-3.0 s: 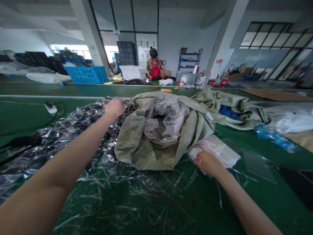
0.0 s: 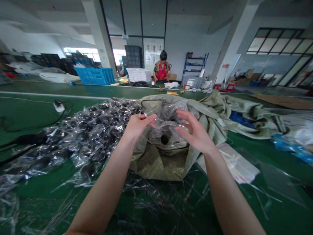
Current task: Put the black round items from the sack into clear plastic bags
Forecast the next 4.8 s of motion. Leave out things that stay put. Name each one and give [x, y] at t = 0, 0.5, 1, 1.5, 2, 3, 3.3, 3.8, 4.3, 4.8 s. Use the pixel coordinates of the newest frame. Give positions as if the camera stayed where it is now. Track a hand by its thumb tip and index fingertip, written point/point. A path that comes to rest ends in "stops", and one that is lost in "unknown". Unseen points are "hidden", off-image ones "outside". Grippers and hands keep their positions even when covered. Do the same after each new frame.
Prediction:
clear plastic bag: [165, 125] [170, 122] [168, 125] [169, 132] [166, 129] [156, 127] [156, 135] [165, 136] [164, 141] [166, 141]
black round item: [165, 140] [165, 140] [165, 140] [165, 140] [165, 140] [165, 140] [163, 138] [178, 119] [170, 137] [167, 135]
left hand: [156, 116]/[154, 124] [164, 116]/[160, 129] [166, 127]/[163, 135] [164, 133]/[160, 144] [159, 132]/[155, 142] [150, 124]/[148, 131] [153, 127]/[150, 132] [158, 130]/[156, 134] [161, 132]/[159, 138] [161, 133]/[159, 140]
right hand: [176, 128]/[176, 114] [177, 124]/[175, 126] [175, 127]/[176, 130] [179, 129]/[180, 133] [178, 130]/[180, 135] [174, 120]/[170, 127] [164, 141]/[163, 137] [181, 117]/[178, 123] [170, 140]/[177, 138] [166, 138]/[172, 132]

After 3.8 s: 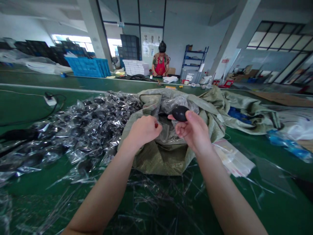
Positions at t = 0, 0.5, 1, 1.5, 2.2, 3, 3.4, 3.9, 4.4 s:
clear plastic bag: [165, 132] [164, 137] [167, 137] [171, 127] [174, 122] [181, 118] [176, 128] [177, 127] [178, 123]
black round item: [180, 114] [171, 132] [168, 130] [171, 130] [178, 123] [185, 120] [174, 130] [176, 126] [171, 122]
left hand: [158, 125]/[155, 130] [161, 127]/[159, 134] [161, 129]/[159, 135] [167, 128]/[164, 131] [180, 132]/[171, 138] [179, 128]/[172, 136] [173, 122]/[173, 122] [174, 117]/[174, 119] [167, 111]/[169, 114]
right hand: [184, 112]/[180, 118] [171, 136]/[178, 134] [167, 134]/[173, 128] [169, 134]/[169, 127] [181, 124]/[181, 124] [187, 123]/[190, 117] [181, 137]/[176, 120] [183, 128]/[179, 116] [194, 120]/[195, 119]

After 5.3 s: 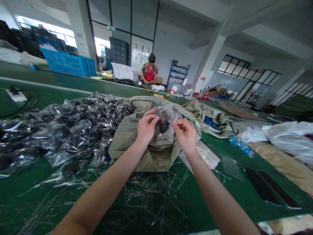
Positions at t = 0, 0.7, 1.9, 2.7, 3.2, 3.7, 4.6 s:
clear plastic bag: [165, 127] [160, 140] [161, 152] [163, 155] [164, 150] [162, 152] [170, 126]
black round item: [163, 126] [159, 141] [160, 154] [162, 157] [164, 154] [162, 154] [171, 129]
left hand: [157, 117]/[159, 118] [155, 131]/[157, 132] [159, 144]/[159, 141] [165, 144]/[166, 145] [139, 122]/[139, 126] [159, 148]/[158, 147] [162, 125]/[159, 126]
right hand: [174, 123]/[173, 125] [168, 135]/[168, 137] [167, 146]/[165, 146] [168, 147]/[164, 146] [171, 145]/[169, 145] [170, 144]/[169, 144] [179, 123]/[178, 124]

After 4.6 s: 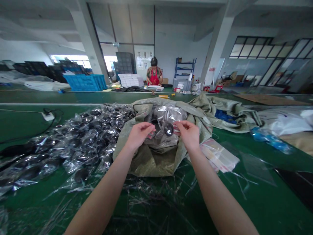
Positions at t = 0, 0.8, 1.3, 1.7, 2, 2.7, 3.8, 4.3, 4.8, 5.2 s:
black round item: [168, 130] [162, 132] [165, 134] [163, 133] [164, 135] [169, 129] [171, 127] [172, 127] [171, 127] [169, 128]
left hand: [156, 126]/[155, 128] [153, 122]/[154, 124] [157, 125]/[156, 122] [155, 125]/[155, 124] [156, 128]/[156, 130] [162, 130]/[161, 130] [161, 125]/[160, 131] [164, 128]/[162, 131] [163, 128]/[160, 132] [165, 128]/[165, 131]
right hand: [176, 121]/[176, 123] [173, 122]/[173, 124] [175, 122]/[175, 120] [172, 126]/[172, 122] [173, 126]/[172, 125] [180, 122]/[178, 123] stops

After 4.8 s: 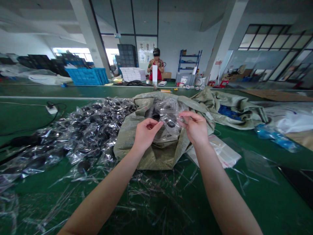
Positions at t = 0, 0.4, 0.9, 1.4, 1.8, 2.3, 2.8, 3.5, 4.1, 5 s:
clear plastic bag: [171, 123] [170, 123] [167, 121] [166, 123] [167, 122] [163, 122] [130, 104] hidden hidden hidden
black round item: [171, 121] [169, 122] [166, 120] [165, 120] [167, 120] [162, 121] [131, 105] hidden hidden hidden
clear plastic bag: hidden hidden hidden hidden hidden hidden [197, 155] [199, 153] [205, 145] [161, 125]
left hand: [163, 123]/[160, 126] [164, 122]/[165, 125] [159, 120]/[161, 122] [160, 120]/[161, 121] [163, 121]/[162, 123] [159, 121]/[154, 123] [137, 107]/[135, 106] unknown
right hand: [183, 115]/[182, 115] [181, 115]/[178, 115] [176, 119]/[178, 117] [179, 117]/[173, 119] [172, 121]/[176, 118] [171, 122]/[172, 118] [189, 144]/[192, 145] [197, 157]/[198, 160] [206, 144]/[210, 145] [179, 133]/[181, 124]

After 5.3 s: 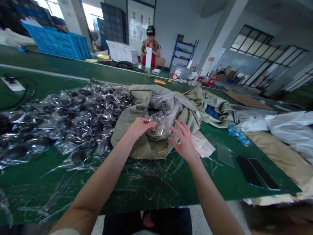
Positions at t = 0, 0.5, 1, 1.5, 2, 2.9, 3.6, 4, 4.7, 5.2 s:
clear plastic bag: [162, 126] [164, 134] [157, 126] [160, 123] [156, 121] [154, 119] [159, 123] [158, 124] [161, 120] [161, 120]
black round item: hidden hidden hidden [154, 116] [158, 116] [165, 115] [160, 118] [158, 119] [159, 116] [160, 118]
left hand: [157, 123]/[153, 130] [169, 137]/[166, 136] [155, 126]/[156, 128] [154, 123]/[154, 127] [146, 122]/[146, 124] [147, 116]/[146, 118] [154, 117]/[153, 119] [154, 117]/[152, 119] [156, 115]/[156, 117] [155, 117]/[155, 119]
right hand: [172, 138]/[170, 130] [170, 133]/[168, 134] [157, 125]/[156, 129] [165, 127]/[168, 136] [165, 129]/[169, 139] [168, 117]/[165, 108] [160, 120]/[160, 115] [158, 122]/[158, 117] [160, 118]/[161, 113] [166, 116]/[164, 112]

